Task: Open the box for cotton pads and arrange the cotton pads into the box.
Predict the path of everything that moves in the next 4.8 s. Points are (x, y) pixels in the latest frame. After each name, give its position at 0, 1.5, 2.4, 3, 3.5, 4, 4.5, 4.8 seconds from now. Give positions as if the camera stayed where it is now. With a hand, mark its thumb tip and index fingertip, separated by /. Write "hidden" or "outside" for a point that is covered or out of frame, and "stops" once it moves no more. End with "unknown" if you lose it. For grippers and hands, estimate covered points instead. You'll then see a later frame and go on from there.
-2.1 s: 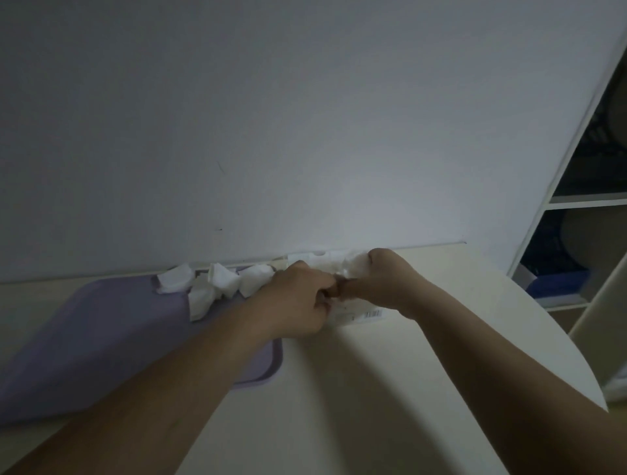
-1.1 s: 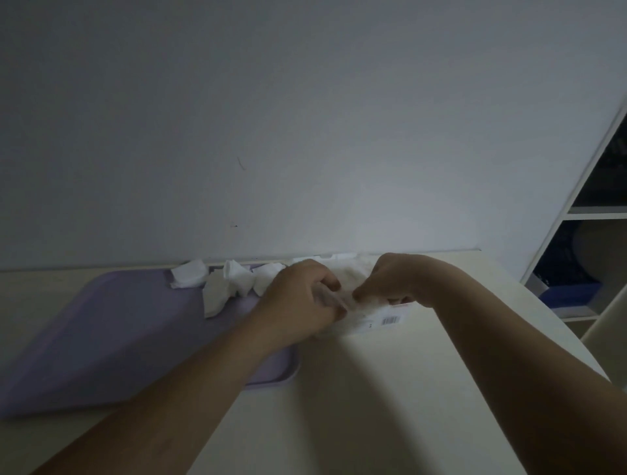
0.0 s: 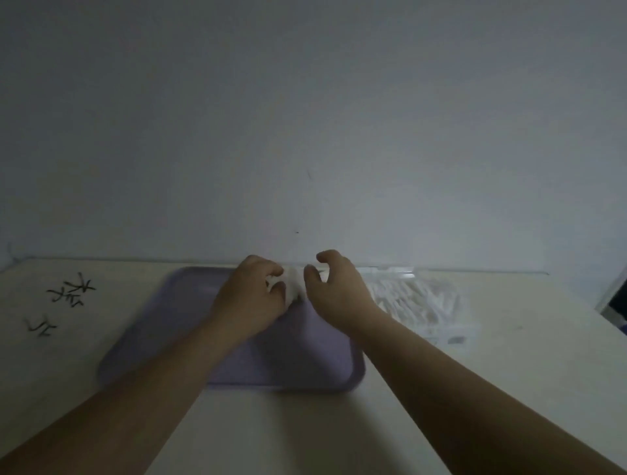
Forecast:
stack of white cotton pads: hidden (303, 317) (302, 301) (296, 310) (283, 321) (289, 324) stops
white cotton pad: hidden (230, 331) (286, 330) (282, 332) (280, 332) hidden hidden hidden
left hand: (283, 287)/(283, 277) (234, 332)/(218, 328) (285, 334)/(283, 315) (284, 331)/(280, 319) (278, 331)/(268, 308) (295, 345)/(276, 306) (279, 327)/(269, 332) (271, 323)/(268, 324)
right hand: (309, 269)/(315, 258) (309, 323)/(314, 314) (299, 323)/(301, 312) (295, 325)/(291, 314) (296, 321)/(277, 315) (296, 341)/(288, 304) (301, 338)/(285, 313) (305, 335)/(290, 308)

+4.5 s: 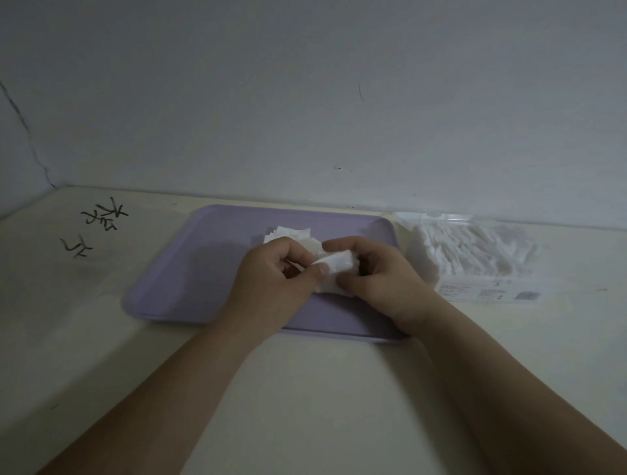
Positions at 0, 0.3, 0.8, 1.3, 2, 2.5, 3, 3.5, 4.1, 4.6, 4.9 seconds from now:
stack of white cotton pads: (336, 268) (334, 266) (335, 267) (353, 250) (360, 245) (339, 257) (337, 255) (348, 253) (329, 263) (337, 256) (340, 252)
white cotton pad: hidden hidden hidden (315, 254) (318, 242) (328, 263) hidden hidden hidden hidden hidden
white cotton pad: (296, 276) (296, 276) (296, 276) (296, 276) (296, 276) (296, 276) (296, 276) (305, 256) (319, 262) hidden hidden
white cotton pad: hidden hidden hidden hidden hidden hidden hidden hidden hidden (285, 250) (323, 268)
left hand: (320, 265)/(309, 270) (312, 260)/(308, 261) (319, 270)/(315, 269) (284, 269)/(281, 255) (310, 243)/(309, 229) (319, 267)/(313, 260) (277, 253)/(270, 251) (294, 260)/(295, 247) (317, 272)/(308, 268) (281, 257)/(273, 250) (322, 278)/(317, 267)
right hand: (343, 279)/(326, 251) (347, 277)/(333, 246) (328, 288)/(325, 253) (357, 251)/(359, 219) (361, 244)/(370, 216) (336, 264)/(336, 244) (340, 258)/(344, 233) (342, 255)/(352, 233) (319, 276)/(322, 244) (337, 262)/(338, 233) (341, 266)/(340, 238)

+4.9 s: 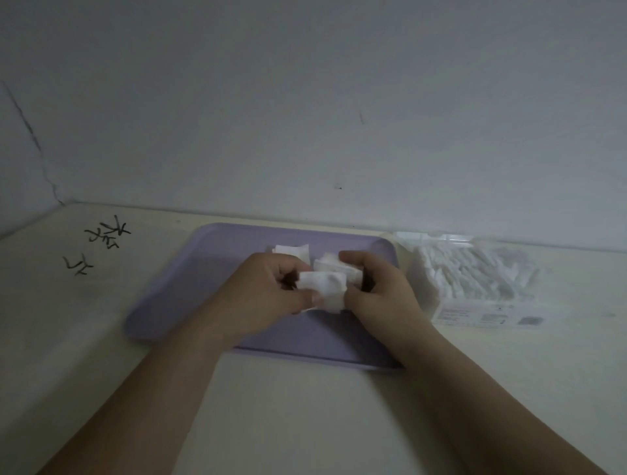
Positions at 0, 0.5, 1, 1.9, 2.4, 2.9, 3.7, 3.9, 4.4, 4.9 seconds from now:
clear plastic cotton pad box: (477, 283) (477, 283) (477, 283) (477, 283) (477, 283) (485, 297) (488, 287) (488, 296) (474, 288) (493, 274)
stack of white cotton pads: (340, 273) (342, 278) (352, 261) (328, 286) (379, 252) (595, 250) (524, 270) (525, 274) hidden hidden
left hand: (321, 300)/(316, 288) (282, 250)/(281, 231) (289, 268)/(285, 256) (341, 323)/(335, 258) (362, 271)/(373, 250) (514, 276)/(532, 258) (505, 302)/(526, 295) (497, 301)/(519, 291) (456, 241)/(463, 238) (431, 255)/(428, 245)
right hand: (341, 287)/(340, 259) (347, 286)/(346, 253) (353, 274)/(362, 246) (334, 291)/(326, 254) (372, 268)/(375, 240) (591, 243)/(589, 268) (539, 284)/(529, 274) (522, 289)/(542, 293) (528, 287)/(539, 281) (463, 263)/(472, 250)

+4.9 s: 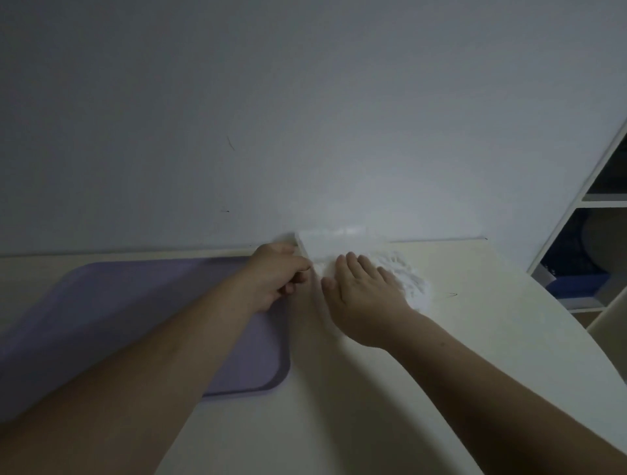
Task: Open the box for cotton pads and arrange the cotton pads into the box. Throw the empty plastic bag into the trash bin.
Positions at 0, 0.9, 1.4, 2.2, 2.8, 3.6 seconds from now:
clear plastic cotton pad box: (367, 274) (356, 289) (348, 283) (355, 281) (346, 279) (314, 296)
left hand: (309, 267)/(307, 258) (325, 287)/(310, 275) (310, 294)/(309, 290) (307, 274)/(309, 280) (303, 275)/(303, 288) outside
right hand: (326, 274)/(343, 257) (398, 266)/(392, 262) (373, 286)/(366, 273) (387, 271)/(389, 266) (388, 269)/(388, 259) (86, 341)/(86, 357)

